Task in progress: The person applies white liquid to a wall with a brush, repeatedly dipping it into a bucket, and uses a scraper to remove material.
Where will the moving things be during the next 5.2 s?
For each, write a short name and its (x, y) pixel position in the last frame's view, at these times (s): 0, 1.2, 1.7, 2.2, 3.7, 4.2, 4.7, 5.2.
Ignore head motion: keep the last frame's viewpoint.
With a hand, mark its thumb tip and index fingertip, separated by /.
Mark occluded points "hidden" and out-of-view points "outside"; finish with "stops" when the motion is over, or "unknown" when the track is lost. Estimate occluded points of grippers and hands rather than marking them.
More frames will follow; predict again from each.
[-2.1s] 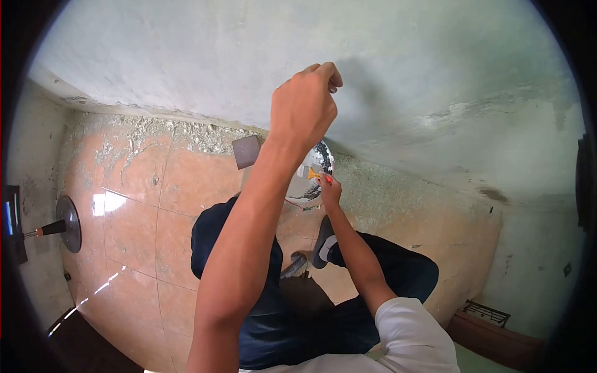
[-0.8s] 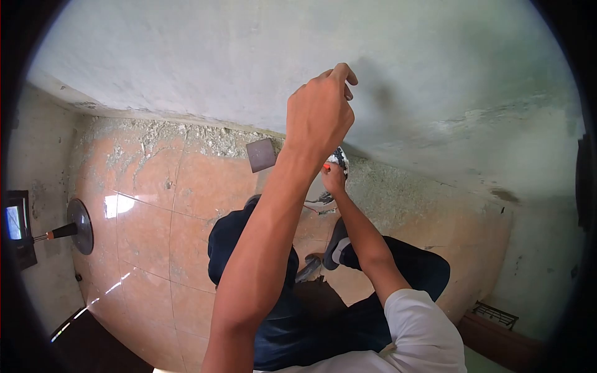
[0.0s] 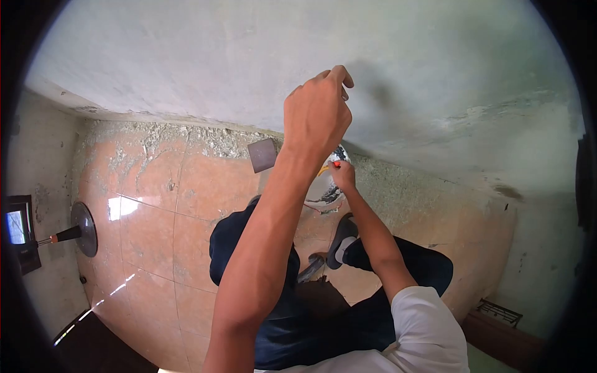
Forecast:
paintbrush with yellow and red handle: (325, 169) (324, 191) (327, 195) (327, 186) (333, 188) (387, 178) (579, 186) hidden
left hand: (327, 96)/(344, 86) (324, 91)/(333, 89) (328, 115)/(330, 110) (328, 124)/(327, 117) (327, 121)/(325, 114) (332, 125)/(333, 115) (322, 173)/(330, 167) (303, 178)/(316, 172)
right hand: (329, 162)/(332, 166) (330, 195)/(337, 199) (333, 196)/(339, 200) (333, 195)/(340, 198) (344, 192)/(344, 198) (398, 204)/(389, 200) (563, 219)/(570, 197) unknown

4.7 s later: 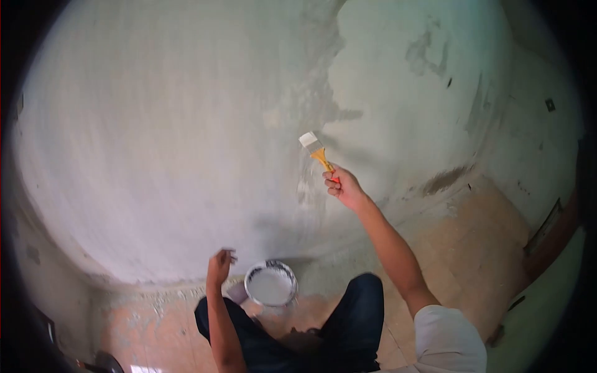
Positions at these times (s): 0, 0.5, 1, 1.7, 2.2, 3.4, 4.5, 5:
paintbrush with yellow and red handle: (319, 156) outside outside outside outside (313, 30) (312, 77) (312, 18)
left hand: (229, 253)/(233, 252) (225, 258)/(230, 256) (226, 262)/(230, 259) (228, 262)/(232, 260) (241, 265)/(244, 262) stops
right hand: (332, 175)/(323, 165) outside outside/(342, 2) outside outside (320, 34)/(327, 40) (320, 70)/(324, 70) (320, 25)/(320, 23)

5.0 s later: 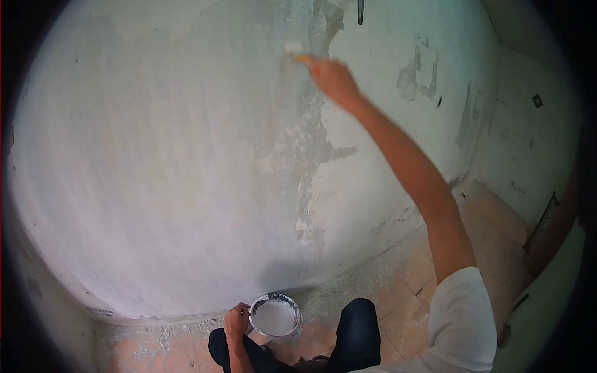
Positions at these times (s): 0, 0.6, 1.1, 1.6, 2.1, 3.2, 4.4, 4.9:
paintbrush with yellow and red handle: (303, 59) (312, 106) (309, 166) (316, 182) (314, 214) (307, 161) (319, 107) (308, 118)
right hand: (312, 66)/(312, 63) (319, 99)/(320, 99) (317, 180)/(312, 162) (323, 178)/(324, 180) (319, 205)/(316, 206) (317, 162)/(311, 157) (315, 114)/(309, 103) (320, 117)/(315, 110)

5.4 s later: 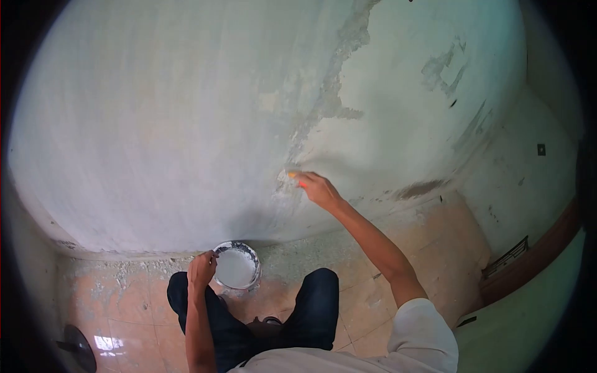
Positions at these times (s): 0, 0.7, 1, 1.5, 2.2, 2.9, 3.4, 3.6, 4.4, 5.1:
paintbrush with yellow and red handle: (293, 175) (290, 178) (327, 98) (304, 143) (308, 119) (296, 159) (321, 140) (304, 189) (317, 128) (318, 122)
right hand: (303, 178)/(297, 170) (299, 185)/(296, 175) (334, 117)/(331, 103) (310, 159)/(309, 148) (318, 123)/(312, 118) (299, 170)/(301, 161) (345, 124)/(338, 127) (320, 174)/(318, 176) (311, 145)/(315, 147) (318, 134)/(321, 134)

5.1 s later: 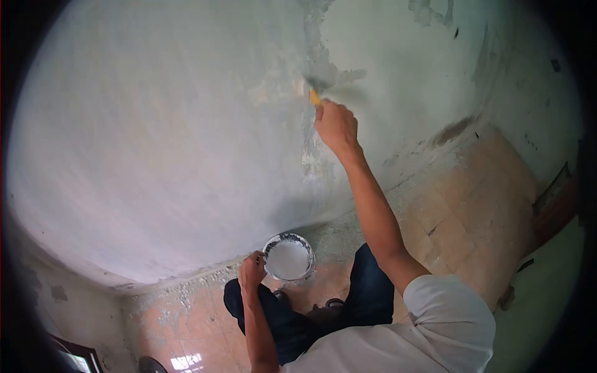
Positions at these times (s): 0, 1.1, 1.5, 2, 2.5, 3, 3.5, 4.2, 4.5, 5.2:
paintbrush with yellow and red handle: (314, 97) (307, 158) (303, 234) (282, 264) (284, 262) (299, 267) (301, 265) (303, 265) (301, 265) (296, 263)
left hand: (261, 257)/(264, 255) (261, 255)/(262, 252) (249, 257)/(249, 255) (220, 252)/(224, 251) (221, 251)/(223, 250) (229, 245)/(232, 245) (243, 242)/(245, 240) (252, 238)/(252, 238) (254, 238)/(255, 237) (253, 243)/(252, 239)
right hand: (319, 109)/(323, 108) (314, 174)/(309, 155) (308, 238)/(309, 233) (285, 263)/(286, 262) (287, 261)/(290, 259) (301, 267)/(308, 267) (305, 267)/(310, 267) (308, 268)/(311, 268) (306, 268)/(311, 269) (300, 268)/(306, 267)

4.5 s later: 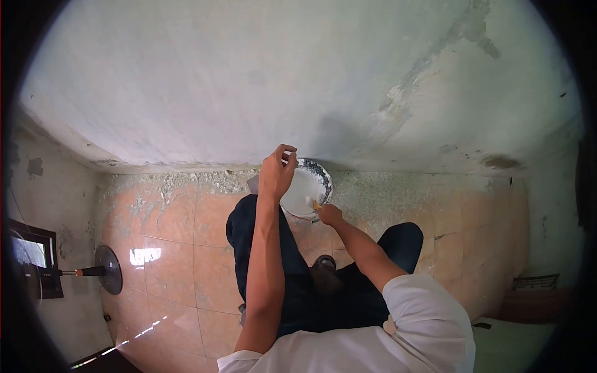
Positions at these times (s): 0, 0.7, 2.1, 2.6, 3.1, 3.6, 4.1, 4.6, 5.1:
paintbrush with yellow and red handle: (315, 205) (312, 201) (311, 204) (307, 201) (321, 193) (362, 145) (483, 70) (403, 112) (484, 44)
left hand: (293, 152)/(293, 151) (288, 159)/(289, 153) (275, 150)/(273, 151) (272, 149)/(271, 150) (280, 157)/(275, 158) (304, 164)/(296, 168) (324, 168)/(312, 173) (324, 161)/(312, 167) (322, 158)/(311, 163)
right hand: (320, 212)/(323, 214) (314, 209)/(319, 210) (315, 207)/(316, 207) (311, 206)/(317, 209) (325, 203)/(323, 204) (371, 159)/(360, 154) (484, 95)/(492, 72) (400, 129)/(406, 110) (482, 65)/(484, 46)

